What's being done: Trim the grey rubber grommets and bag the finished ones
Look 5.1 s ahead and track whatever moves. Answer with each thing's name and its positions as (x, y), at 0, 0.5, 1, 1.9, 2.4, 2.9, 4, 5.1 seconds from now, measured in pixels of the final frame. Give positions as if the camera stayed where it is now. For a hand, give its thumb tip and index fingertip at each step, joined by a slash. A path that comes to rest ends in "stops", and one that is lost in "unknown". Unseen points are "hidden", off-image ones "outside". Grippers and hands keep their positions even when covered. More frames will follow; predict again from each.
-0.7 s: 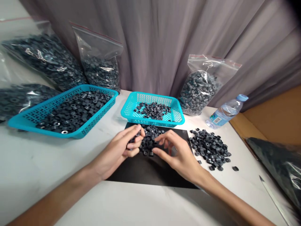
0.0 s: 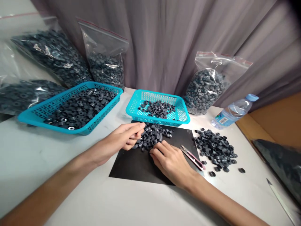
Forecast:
handful of grey rubber grommets: (142, 141) (150, 150) (150, 151) (149, 152) (148, 153) (145, 148) (141, 142) (149, 152)
left hand: (146, 124)/(137, 137) (157, 136)/(159, 151) (157, 137)/(158, 154) (155, 141)/(157, 148) (153, 141)/(156, 149) (150, 135)/(154, 145) (149, 129)/(149, 141) (156, 135)/(159, 153)
right hand: (155, 154)/(152, 156) (162, 141)/(159, 147) (162, 139)/(162, 144) (158, 149)/(156, 147) (157, 150)/(155, 154) (164, 139)/(163, 142) (158, 142)/(156, 144) (158, 140)/(156, 144)

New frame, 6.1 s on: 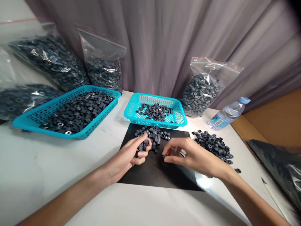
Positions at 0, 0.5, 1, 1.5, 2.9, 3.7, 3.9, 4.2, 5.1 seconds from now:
handful of grey rubber grommets: (142, 146) (145, 152) (145, 151) (146, 154) (146, 155) (148, 155) (148, 156) (148, 154) (144, 158)
left hand: (150, 136)/(151, 147) (149, 143)/(152, 148) (150, 140)/(155, 148) (152, 142)/(158, 152) (153, 143)/(156, 150) (153, 143)/(159, 150) (154, 143)/(158, 150) (153, 144)/(157, 148) (151, 142)/(154, 148)
right hand: (164, 161)/(163, 159) (160, 144)/(157, 140) (166, 140)/(166, 136) (167, 144)/(166, 143) (163, 149)/(161, 148) (163, 151)/(159, 147) (161, 154)/(158, 147) (163, 152)/(158, 145) (154, 159)/(145, 154)

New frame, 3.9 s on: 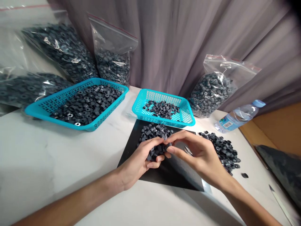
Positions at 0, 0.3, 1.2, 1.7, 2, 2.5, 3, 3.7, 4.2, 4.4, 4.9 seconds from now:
handful of grey rubber grommets: (157, 151) (156, 150) (153, 153) (157, 153) (155, 151) (158, 151) (158, 152) (159, 152) (157, 151) (158, 151) (151, 155)
left hand: (163, 139)/(168, 146) (163, 140)/(166, 144) (159, 138)/(162, 144) (161, 139)/(165, 149) (161, 134)/(163, 148) (165, 136)/(169, 145) (167, 138)/(168, 145) (167, 139)/(170, 145) (167, 138)/(170, 144) (164, 140)/(167, 144) (158, 142)/(163, 142)
right hand: (172, 150)/(169, 143) (173, 149)/(170, 141) (164, 154)/(156, 149) (171, 142)/(164, 141) (171, 142)/(170, 138) (171, 146)/(166, 142) (171, 146)/(167, 142) (174, 148)/(170, 142) (179, 145)/(173, 141) (170, 152)/(162, 145) (163, 156)/(155, 152)

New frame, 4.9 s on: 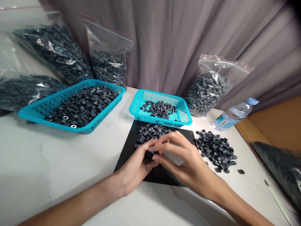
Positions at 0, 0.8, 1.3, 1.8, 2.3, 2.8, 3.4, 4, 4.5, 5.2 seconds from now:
handful of grey rubber grommets: (149, 155) (156, 151) (159, 150) (159, 151) (159, 149) (163, 154) (162, 154) (159, 152) (160, 154) (162, 155)
metal thread snips: hidden hidden (191, 152) (191, 152) (185, 157) (192, 162) (195, 159) (184, 156) (185, 156) (185, 158)
grey rubber grommet: hidden (164, 145) (169, 146) (173, 150) (173, 149) (176, 154) (178, 155) (174, 150) (176, 153) (177, 156)
left hand: (155, 142)/(160, 143) (164, 139)/(167, 148) (168, 140)/(169, 146) (172, 145)/(176, 148) (172, 147)/(173, 148) (176, 153)/(178, 154) (176, 154)/(175, 156) (171, 150)/(169, 151) (174, 153)/(171, 154) (177, 154)/(174, 157)
right hand: (160, 156)/(153, 152) (168, 145)/(168, 136) (185, 152)/(186, 147) (194, 150)/(189, 151) (187, 164)/(181, 147) (182, 160)/(179, 159) (182, 157)/(180, 158) (188, 162)/(184, 145) (190, 162)/(188, 145) (189, 163)/(188, 146)

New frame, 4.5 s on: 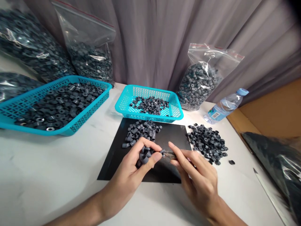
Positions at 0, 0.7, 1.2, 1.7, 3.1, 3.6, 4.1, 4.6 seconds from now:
metal thread snips: (172, 156) (172, 158) (172, 159) (183, 147) hidden hidden hidden (171, 143)
grey rubber grommet: (163, 153) (163, 157) (163, 159) (165, 160) hidden hidden hidden hidden
left hand: (160, 153)/(158, 154) (163, 155)/(161, 158) (162, 157)/(161, 161) (163, 157)/(162, 161) (153, 144)/(154, 156) (153, 143)/(155, 149) (160, 152)/(156, 155) (156, 148)/(158, 149)
right hand: (178, 161)/(173, 145) (178, 162)/(174, 146) (179, 163)/(175, 147) (185, 152)/(182, 137) (160, 134)/(157, 133) (156, 142)/(154, 142) (147, 153)/(146, 152) (156, 141)/(156, 140)

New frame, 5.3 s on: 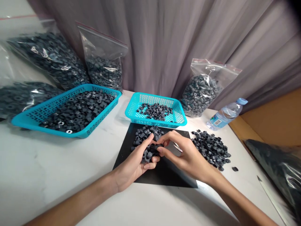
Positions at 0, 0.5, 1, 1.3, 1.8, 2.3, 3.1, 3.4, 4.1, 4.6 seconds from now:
left hand: (156, 136)/(160, 146) (156, 139)/(161, 147) (158, 140)/(162, 148) (157, 142)/(161, 147) (159, 142)/(161, 148) (160, 144)/(161, 155) (162, 142)/(162, 154) (160, 142)/(162, 151) (158, 143)/(161, 147) (157, 143)/(160, 146)
right hand: (162, 149)/(159, 146) (160, 149)/(154, 146) (162, 143)/(162, 145) (167, 140)/(168, 143) (162, 147)/(157, 143) (161, 153)/(159, 153) (164, 145)/(164, 149) (165, 142)/(165, 145) (164, 146)/(162, 144) (154, 157)/(151, 150)

